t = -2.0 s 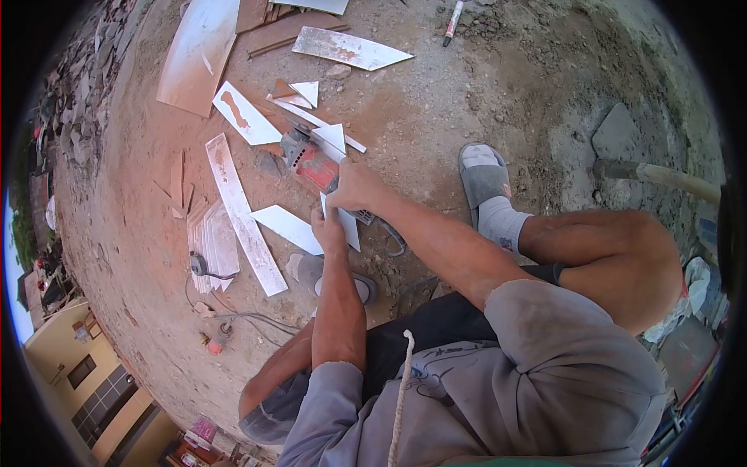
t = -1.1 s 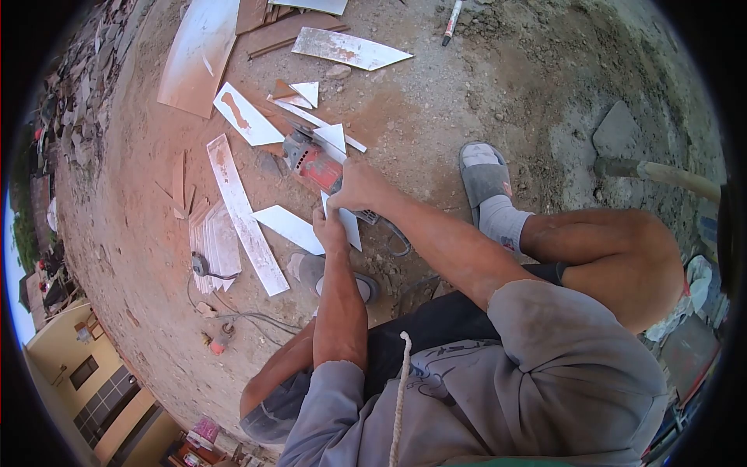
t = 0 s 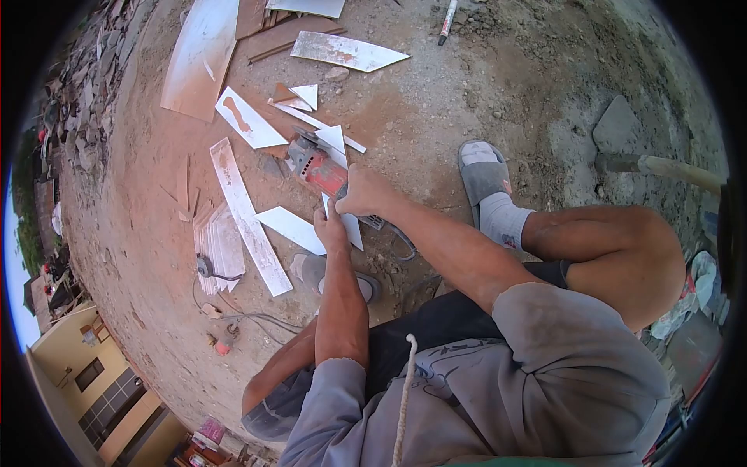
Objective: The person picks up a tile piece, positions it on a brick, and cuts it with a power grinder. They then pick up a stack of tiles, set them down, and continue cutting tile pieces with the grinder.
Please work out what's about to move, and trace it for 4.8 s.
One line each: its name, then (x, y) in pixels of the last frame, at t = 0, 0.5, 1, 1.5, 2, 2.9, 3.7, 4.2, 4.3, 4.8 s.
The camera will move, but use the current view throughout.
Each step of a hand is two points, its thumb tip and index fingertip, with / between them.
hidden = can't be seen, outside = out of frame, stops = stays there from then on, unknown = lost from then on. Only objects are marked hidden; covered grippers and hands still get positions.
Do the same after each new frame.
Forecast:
red angle grinder: (324, 175) (325, 176) (329, 178) (333, 179) (332, 179) (339, 183) (340, 184) (341, 185) (341, 185) (347, 180)
right hand: (342, 205)/(357, 181) (343, 204)/(357, 181) (348, 208)/(362, 183) (354, 210)/(366, 184) (352, 209)/(364, 184) (360, 216)/(372, 189) (361, 217)/(375, 190) (362, 217)/(374, 190) (362, 218)/(376, 191) (365, 213)/(379, 186)

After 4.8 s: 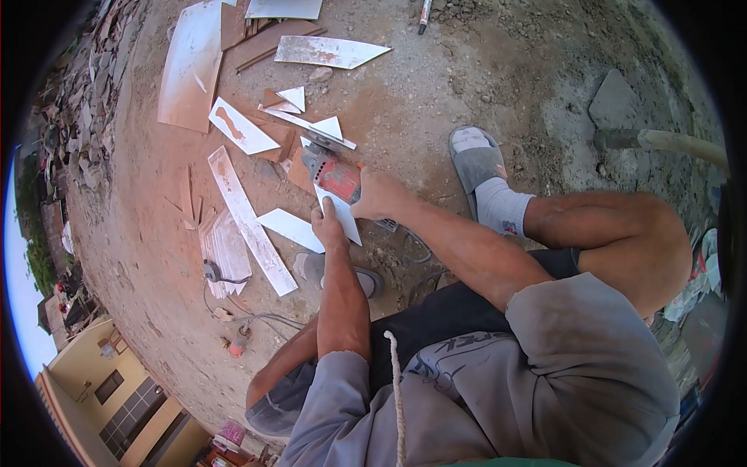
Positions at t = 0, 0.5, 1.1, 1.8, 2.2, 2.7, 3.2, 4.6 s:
red angle grinder: (337, 177) (321, 176) (332, 184) (335, 185) (311, 165) (328, 88) (301, 88) (282, 117)
short white angled tile: (336, 204) (336, 208) (338, 209) (339, 208) (337, 200) (327, 167) (177, 253) (323, 359)
left hand: (324, 199)/(330, 206) (325, 199)/(332, 206) (325, 197)/(329, 207) (324, 198)/(332, 205) (327, 196)/(331, 204) (349, 192)/(316, 192) (208, 276)/(204, 276) (337, 367)/(319, 380)
right hand: (357, 209)/(370, 181) (339, 203)/(353, 179) (353, 213)/(364, 186) (354, 215)/(365, 187) (332, 197)/(345, 174) (332, 129)/(347, 113) (310, 117)/(318, 113) (300, 145)/(313, 135)

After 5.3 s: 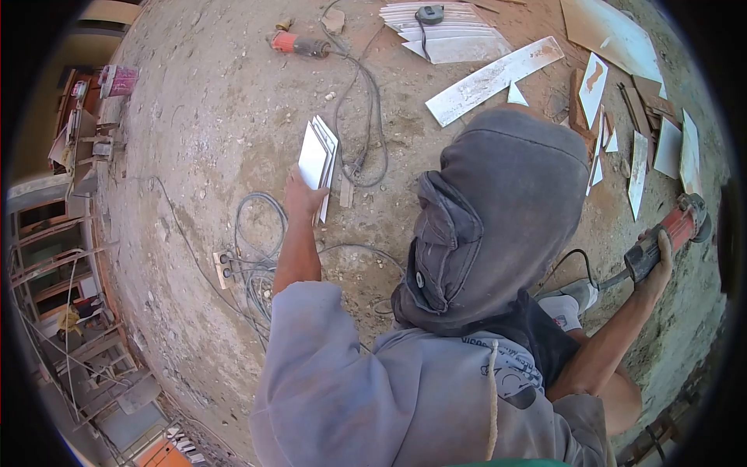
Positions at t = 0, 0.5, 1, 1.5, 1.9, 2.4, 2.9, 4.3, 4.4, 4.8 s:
red angle grinder: (673, 231) (680, 234) (678, 225) (664, 221) (657, 202) (646, 231) (649, 250) (647, 245) (647, 245) (649, 254)
short white angled tile: (313, 161) (306, 147) (303, 155) stops
small stack of white cut tiles: (324, 154) (308, 139) (312, 144) stops
white angled tile with brown stain: (593, 88) (593, 88) (593, 88) (593, 88) (593, 88) (598, 93) (584, 152) (582, 174) stops
clean white parallelogram tile: (516, 96) (516, 96) (516, 96) (516, 96) (516, 96) (516, 96) (516, 96) (544, 131) (555, 119) (585, 116)
left hand: (326, 191)/(295, 165) (342, 179)/(316, 160) (430, 163)/(411, 134) (554, 113)/(541, 89) (600, 108)/(594, 69) (572, 91)/(586, 73) (573, 139)/(593, 160) (512, 122)/(537, 120) (519, 116)/(542, 103) (583, 120)/(557, 108)
right hand: (661, 232)/(657, 228) (669, 234)/(662, 233) (667, 222)/(661, 219) (652, 219)/(648, 219) (647, 199)/(644, 202) (636, 226)/(634, 231) (641, 245)/(636, 250) (639, 240)/(632, 245) (640, 241)/(633, 245) (640, 250)/(636, 252)

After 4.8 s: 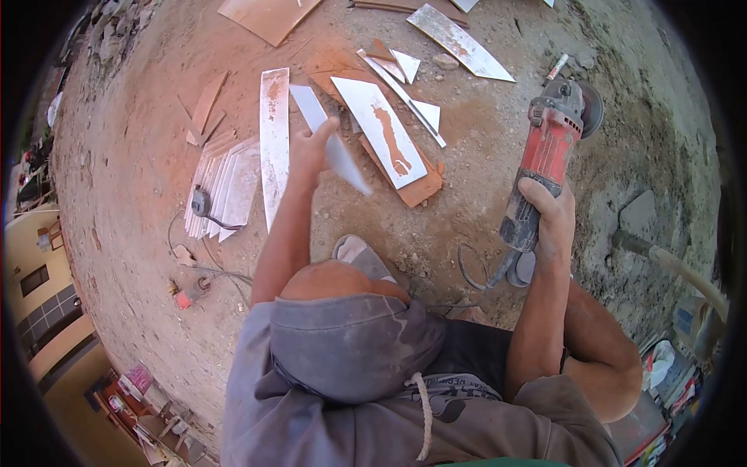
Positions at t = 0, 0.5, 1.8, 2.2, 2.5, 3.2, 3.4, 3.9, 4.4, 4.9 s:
red angle grinder: (545, 155) (553, 156) (546, 147) (545, 147) (546, 149) (547, 150) (548, 149) (536, 148) (495, 150) (470, 158)
clean white parallelogram tile: (329, 138) (371, 125) (381, 123) (382, 124) (380, 127) (376, 127) (376, 128) (374, 119) (331, 155) (285, 310)
left hand: (341, 127)/(324, 139) (391, 117)/(341, 120) (355, 101)/(332, 89) (349, 99)/(333, 85) (332, 75)/(314, 71) (336, 72)/(326, 76) (337, 73)/(326, 77) (413, 127)/(347, 105) (357, 158)/(311, 129) (309, 296)/(271, 298)
right hand: (525, 181)/(529, 169) (538, 174)/(539, 169) (530, 166)/(531, 160) (528, 166)/(528, 160) (529, 169)/(528, 164) (527, 171)/(528, 165) (528, 170)/(527, 165) (520, 170)/(521, 164) (480, 176)/(487, 169) (463, 195)/(466, 194)

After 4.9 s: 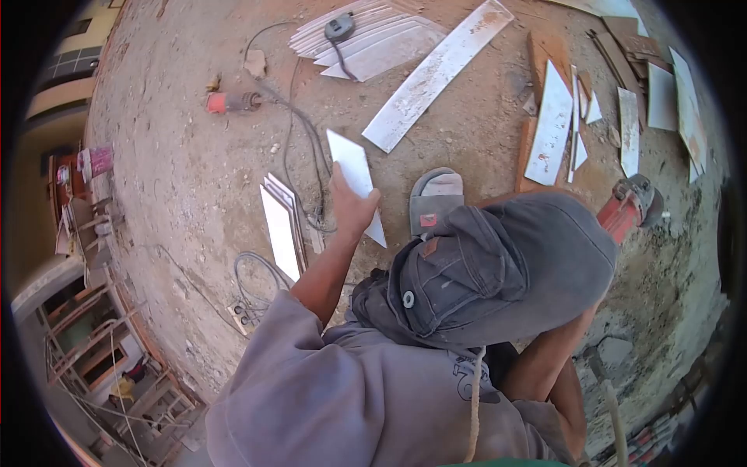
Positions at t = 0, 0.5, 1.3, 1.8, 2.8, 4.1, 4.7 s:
red angle grinder: (616, 218) (624, 239) (615, 224) (620, 220) (637, 266) (637, 249) (638, 262)
white angled tile with brown stain: (551, 126) (551, 126) (351, 127) (318, 184) (606, 138) (626, 156) (626, 156)
clean white parallelogram tile: (356, 187) (372, 181) stops
long dusty white tile strip: (437, 70) (437, 70) (437, 70) (437, 70) (437, 70) (457, 77) (554, 120)
left hand: (374, 192)/(333, 164) (509, 129)/(493, 112) (328, 111)/(346, 110) (300, 169)/(305, 171) (605, 116)/(599, 120) (473, 84)/(448, 85) (544, 108)/(532, 110)
right hand: (595, 234)/(588, 234) (605, 247)/(601, 245) (599, 241)/(592, 239) (588, 232)/(586, 229) (620, 270)/(619, 268) (623, 255)/(616, 253) (624, 264)/(620, 262)

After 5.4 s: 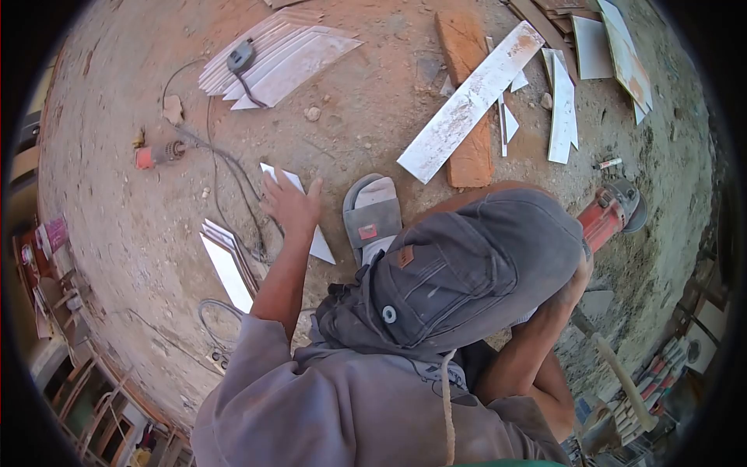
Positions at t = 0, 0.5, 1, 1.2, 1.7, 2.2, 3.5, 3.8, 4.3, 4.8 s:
red angle grinder: (599, 224) (600, 236) (611, 251) (611, 248) (607, 241) (603, 237) (604, 243) (613, 253) (620, 280) (620, 271)
clean white parallelogram tile: (299, 214) (296, 216) (386, 57) (491, 59) (474, 138) (482, 132) (481, 165) (505, 177) (591, 137) (509, 120)
long dusty white tile strip: (474, 98) (474, 98) (474, 98) (474, 98) (474, 98) (474, 98) (468, 109) (466, 127) (519, 100) (444, 150)
left hand: (322, 181)/(280, 166) (312, 207)/(268, 189) (388, 59)/(364, 22) (476, 63)/(452, 28) (465, 137)/(452, 99) (475, 132)/(459, 87) (448, 142)/(478, 153) (465, 161)/(497, 154) (541, 135)/(555, 88) (508, 123)/(463, 83)
right hand: (576, 239)/(573, 227) (582, 248)/(577, 236) (595, 259)/(589, 249) (592, 257)/(591, 243) (592, 248)/(590, 235) (589, 245)/(584, 235) (590, 249)/(584, 241) (599, 260)/(591, 251) (609, 284)/(601, 274) (608, 277)/(604, 266)

